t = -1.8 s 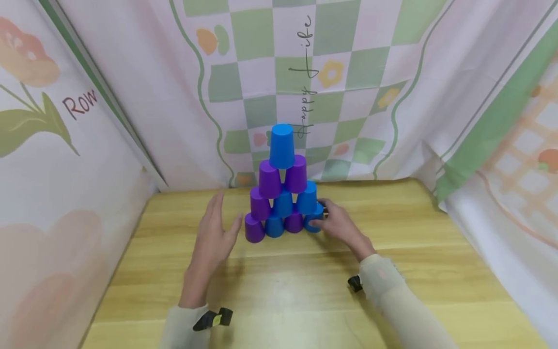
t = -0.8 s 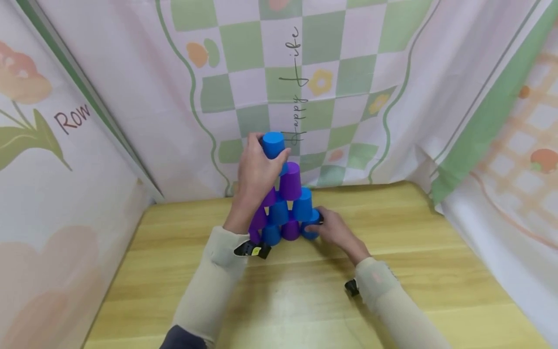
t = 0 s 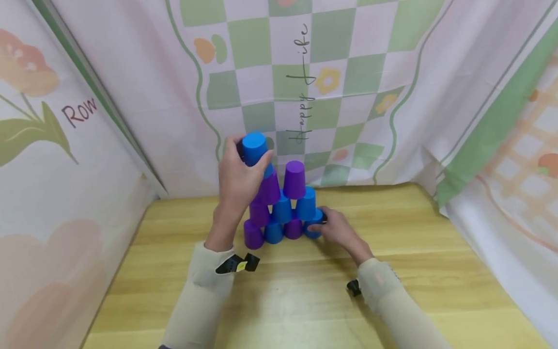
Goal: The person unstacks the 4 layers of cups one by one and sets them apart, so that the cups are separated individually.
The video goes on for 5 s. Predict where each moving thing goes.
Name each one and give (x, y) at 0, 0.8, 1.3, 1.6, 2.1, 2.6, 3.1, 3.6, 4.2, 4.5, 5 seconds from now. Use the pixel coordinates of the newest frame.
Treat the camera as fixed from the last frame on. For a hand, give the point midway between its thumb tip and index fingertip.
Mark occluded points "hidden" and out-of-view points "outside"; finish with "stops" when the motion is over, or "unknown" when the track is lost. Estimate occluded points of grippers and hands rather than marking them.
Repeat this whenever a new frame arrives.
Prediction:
blue plastic cup: (256, 153) (190, 193) (178, 224) (176, 229) (172, 236) (170, 240) stops
left hand: (271, 144) (202, 185) (190, 216) (188, 223) (183, 230) (182, 236) (181, 237) (180, 237) (174, 232) (167, 227) (168, 215)

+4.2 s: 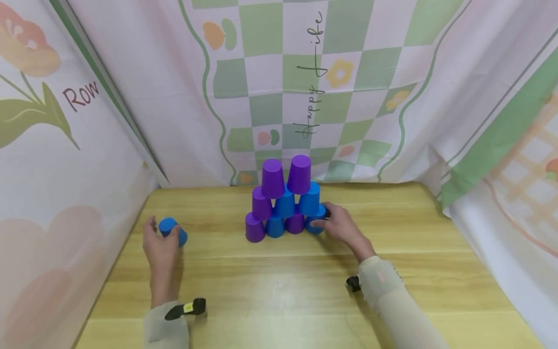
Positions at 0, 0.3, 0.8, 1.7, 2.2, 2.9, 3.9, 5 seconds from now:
left hand: (175, 222) (169, 217) (170, 205) (212, 190) (244, 181) (274, 174) (283, 172) (284, 173)

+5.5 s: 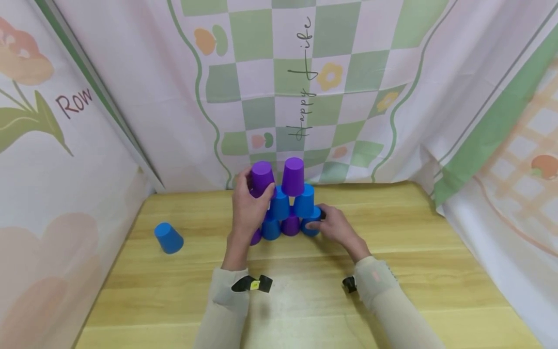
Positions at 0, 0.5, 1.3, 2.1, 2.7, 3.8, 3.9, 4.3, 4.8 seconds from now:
purple plastic cup: (262, 180) (257, 182) (241, 186) (228, 189) (218, 197) (206, 212) (205, 213) (199, 219) (192, 224)
left hand: (275, 175) (269, 178) (254, 182) (240, 185) (231, 193) (220, 210) (218, 211) (213, 216) (206, 221)

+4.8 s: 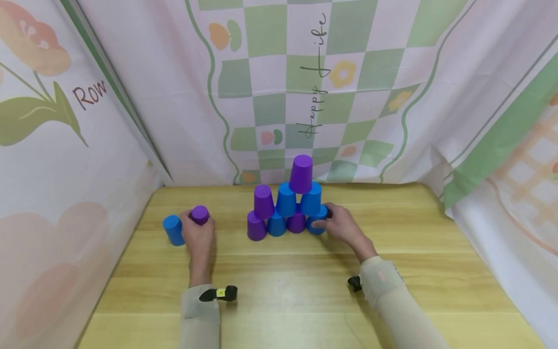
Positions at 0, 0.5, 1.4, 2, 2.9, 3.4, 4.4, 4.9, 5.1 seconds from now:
left hand: (213, 215) (211, 215) (209, 214) (206, 211) (204, 201) (214, 196) (255, 183) (280, 177) (287, 175)

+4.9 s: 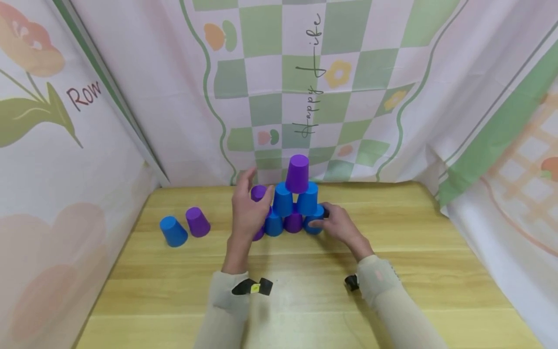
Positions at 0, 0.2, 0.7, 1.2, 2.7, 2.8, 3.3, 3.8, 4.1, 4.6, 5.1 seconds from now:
purple plastic cup: (297, 174) (297, 174) (297, 174) (297, 174) (291, 174) (289, 175) (284, 181) (269, 187) (262, 190) (242, 194) (222, 197)
left hand: (276, 177) (284, 175) (298, 168) (306, 166) (304, 170) (303, 171) (297, 178) (281, 185) (274, 187) (254, 189) (234, 193)

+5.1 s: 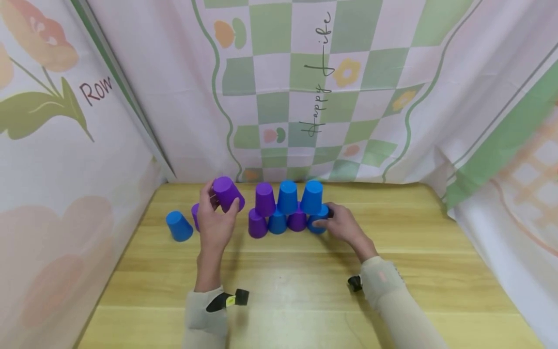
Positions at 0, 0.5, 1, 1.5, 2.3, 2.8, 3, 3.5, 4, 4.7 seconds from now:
purple plastic cup: (228, 194) (227, 204) (226, 208) (226, 212) stops
left hand: (240, 190) (239, 199) (238, 205) (238, 208) (236, 210) (238, 210) (237, 210) (237, 204) (238, 196) (265, 192)

